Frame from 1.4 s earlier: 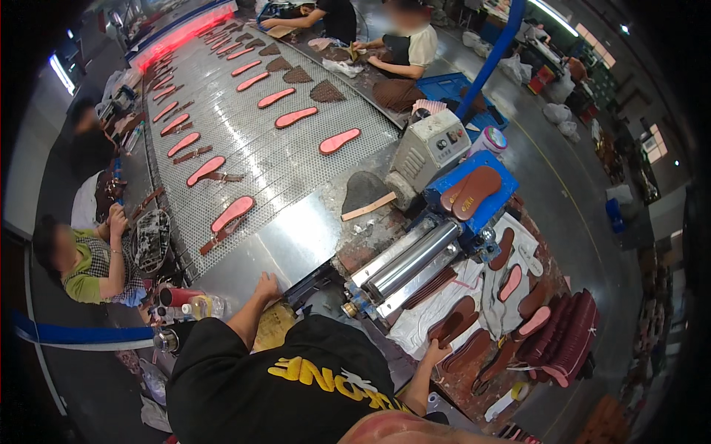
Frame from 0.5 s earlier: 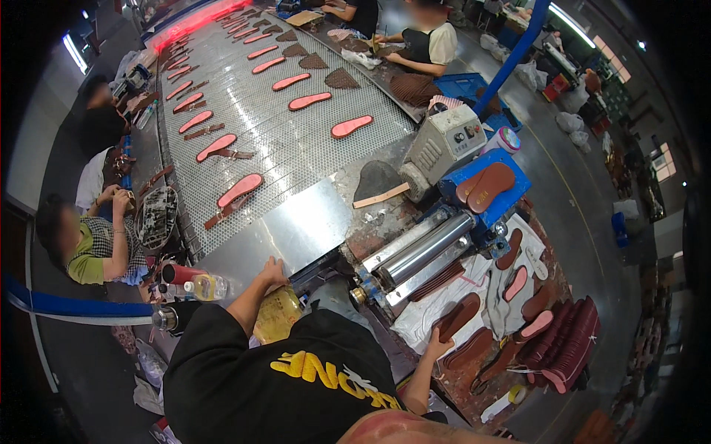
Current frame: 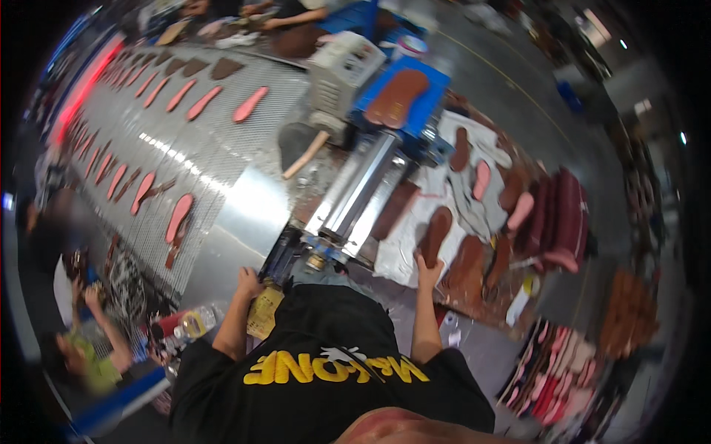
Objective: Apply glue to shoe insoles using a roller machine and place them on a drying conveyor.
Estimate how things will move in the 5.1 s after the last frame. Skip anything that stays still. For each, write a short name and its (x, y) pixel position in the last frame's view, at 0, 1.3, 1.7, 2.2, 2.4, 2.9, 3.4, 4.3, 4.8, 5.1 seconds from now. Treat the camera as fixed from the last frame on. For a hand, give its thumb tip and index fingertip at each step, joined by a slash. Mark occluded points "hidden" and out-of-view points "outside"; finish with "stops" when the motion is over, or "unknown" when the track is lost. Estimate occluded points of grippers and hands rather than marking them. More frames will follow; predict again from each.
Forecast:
brown insole with pink underside: (435, 235) (260, 183) (202, 230) (188, 240) (190, 233) (197, 250) hidden hidden (188, 238) (188, 238)
brown insole with pink underside: (404, 97) (404, 97) (404, 97) (404, 97) (404, 97) (411, 93) (440, 188) (297, 167) (227, 167) (262, 123)
left hand: (265, 287)/(253, 271) (283, 203)/(287, 174) (208, 232)/(213, 229) (192, 241)/(188, 242) (191, 233)/(182, 233) (202, 244)/(196, 247) (207, 236)/(200, 237) (266, 184)/(279, 161) (202, 166)/(211, 169) (235, 129)/(240, 130)
right hand: (421, 256)/(434, 256) (382, 310)/(381, 305) (380, 297)/(376, 291) (428, 271)/(433, 263) (442, 176)/(450, 167) (399, 113)/(428, 111) (439, 217)/(456, 205) (386, 319)/(389, 309) (366, 337)/(367, 326) (359, 348)/(362, 339)

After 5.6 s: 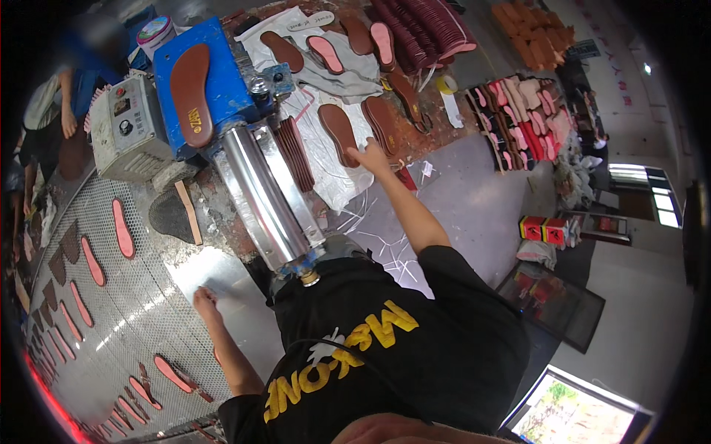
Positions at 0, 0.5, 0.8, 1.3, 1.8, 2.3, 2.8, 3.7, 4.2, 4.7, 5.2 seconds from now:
brown insole with pink underside: (220, 365) (220, 365) (220, 365) (220, 365) (220, 365) (220, 365) (215, 373) (177, 390) stops
brown insole with pink underside: (338, 133) (348, 128) (306, 167) (224, 211) (222, 291) (243, 340) (243, 340) (245, 333) (234, 343) (230, 351) (224, 347)
left hand: (199, 287)/(206, 290) (225, 274)/(220, 270) (229, 227)/(213, 197) (222, 233)/(200, 204) (233, 299)/(219, 285) (248, 346)/(251, 340) (224, 371)/(233, 370) (240, 337)/(217, 335) (241, 355)/(222, 351) (235, 361)/(231, 360) (218, 348)/(212, 349)
right hand: (351, 150)/(368, 141) (363, 148)/(373, 129) (343, 160)/(331, 137) (357, 195)/(358, 167) (366, 219)/(362, 221) (353, 206)/(356, 210) (365, 210)/(365, 214) (362, 222)/(366, 219) (356, 230)/(359, 224) (384, 185)/(390, 183) (183, 122)/(206, 68)

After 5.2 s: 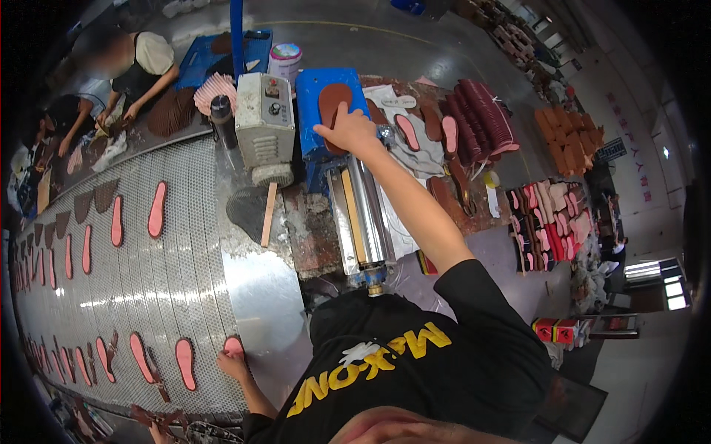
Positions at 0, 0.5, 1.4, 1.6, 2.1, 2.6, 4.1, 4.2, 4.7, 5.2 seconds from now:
brown insole with pink underside: (334, 114) (361, 133) (321, 224) (288, 237) (235, 298) (173, 222) stops
brown insole with pink underside: (408, 202) (408, 202) (408, 202) (408, 202) (408, 202) (408, 202) (405, 212) (391, 216) (319, 228) (271, 304)
left hand: (231, 353)/(224, 351) (285, 261)/(279, 255) (299, 244)/(296, 212) (280, 266)/(268, 238) (224, 318)/(233, 314) (172, 258)/(185, 252) (318, 237)/(311, 219) (337, 235)/(332, 209) (315, 246)/(310, 210) (274, 301)/(276, 292)
right hand: (323, 131)/(352, 102) (388, 155)/(392, 136) (408, 249)/(407, 229) (405, 268)/(399, 257) (404, 277)/(398, 273) (402, 301)/(399, 297) (426, 221)/(426, 199) (411, 225)/(407, 202) (397, 271)/(394, 265) (400, 274)/(397, 274)

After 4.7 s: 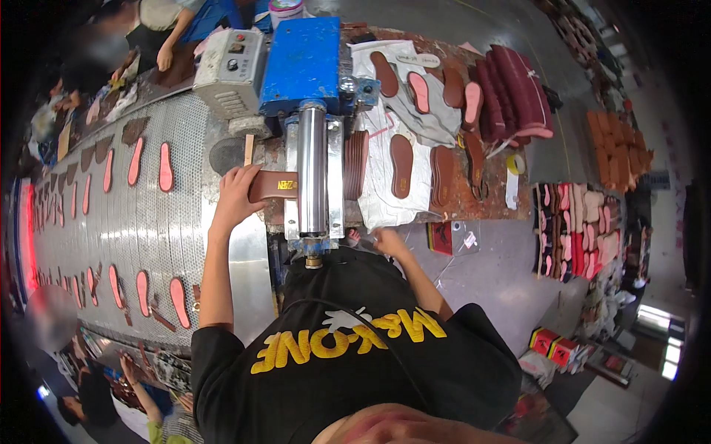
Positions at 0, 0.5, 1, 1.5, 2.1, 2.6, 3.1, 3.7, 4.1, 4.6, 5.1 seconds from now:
brown insole with pink underside: (270, 185) (232, 254) (232, 273) stops
brown insole with pink underside: (419, 92) (419, 92) (419, 92) (419, 92) (419, 92) (419, 92) (419, 92) (419, 92) (419, 92) (419, 89) (376, 150)
left hand: (264, 204)/(259, 167) (233, 252)/(240, 243) (257, 272)/(257, 271) (265, 269)/(263, 270) (264, 269)/(261, 271) (261, 270)/(259, 275) (260, 270)/(257, 274) (265, 276)/(264, 276) (292, 284)/(291, 286) (262, 265)/(259, 259) (295, 193)/(295, 144)
right hand: (376, 243)/(375, 235) (385, 246)/(382, 246) (373, 235)/(373, 236) (370, 239)/(370, 241) (369, 243)/(369, 244) (384, 224)/(383, 230) (392, 189)/(411, 184) (410, 141)/(418, 135) (423, 105)/(436, 102) (431, 109)/(433, 113) (408, 151)/(405, 144)

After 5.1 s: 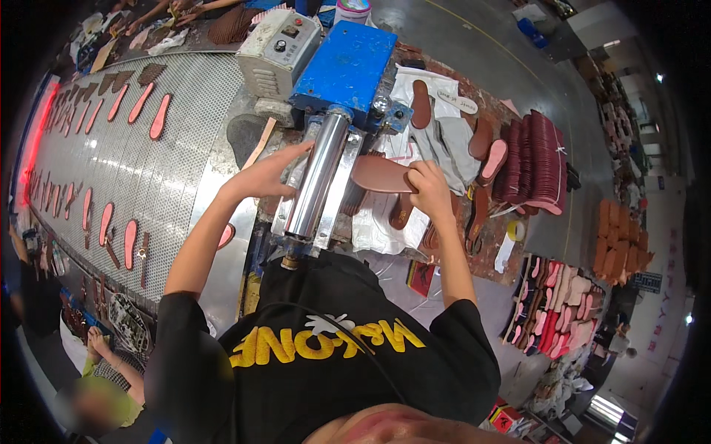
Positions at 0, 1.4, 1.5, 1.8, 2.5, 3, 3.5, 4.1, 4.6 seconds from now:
brown insole with pink underside: (226, 235) (226, 235) (226, 235) (226, 235) (226, 235) (213, 243) (157, 247) (146, 259) (148, 261)
brown insole with pink underside: (387, 175) (201, 156) (195, 158) (167, 175) (168, 117) stops
left hand: (296, 191)/(312, 143) (206, 169)/(218, 159) (196, 166)/(209, 164) (164, 189)/(177, 185) (178, 152)/(178, 149) (210, 261)/(198, 237) (156, 263)/(150, 253) (143, 265)/(138, 263) (147, 275)/(142, 278)
right hand: (417, 187)/(416, 179) (380, 267)/(380, 264) (379, 272)/(378, 268) (366, 291)/(366, 290) (362, 298)/(360, 292) (361, 267)/(362, 269) (369, 277)/(371, 279) (368, 269)/(367, 267) (368, 271)/(368, 269)

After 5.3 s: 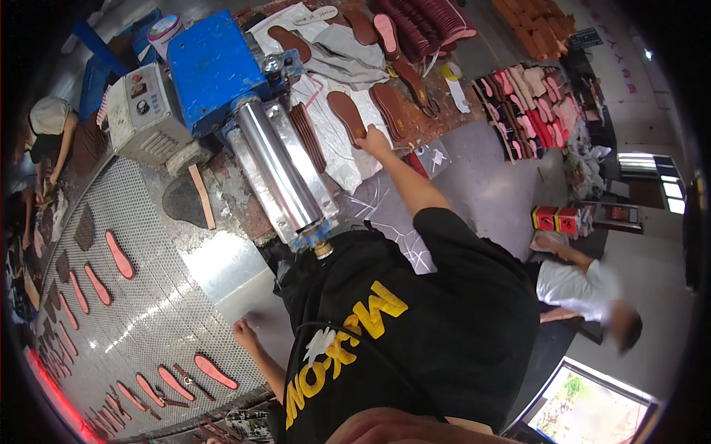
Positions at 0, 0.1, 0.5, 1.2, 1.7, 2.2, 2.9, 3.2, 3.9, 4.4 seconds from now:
brown insole with pink underside: (347, 118) (346, 115) (357, 103) (383, 106) (390, 103) (368, 109) (257, 191) (230, 209) (235, 359) (235, 367)
left hand: (239, 319)/(244, 325) (251, 313)/(253, 317) (267, 307)/(268, 309) (280, 305)/(281, 306) (285, 300)/(287, 301) (270, 284)/(266, 275) (260, 218)/(234, 187) (238, 239)/(210, 217) (241, 360)/(238, 354) (262, 303)/(267, 304)
right hand: (358, 141)/(370, 132) (349, 136)/(366, 126) (362, 124)/(375, 113) (387, 126)/(405, 116) (384, 127)/(395, 114) (374, 128)/(381, 106) (348, 164)/(336, 132) (373, 191)/(364, 186) (366, 188)/(358, 191) (373, 201)/(370, 202)

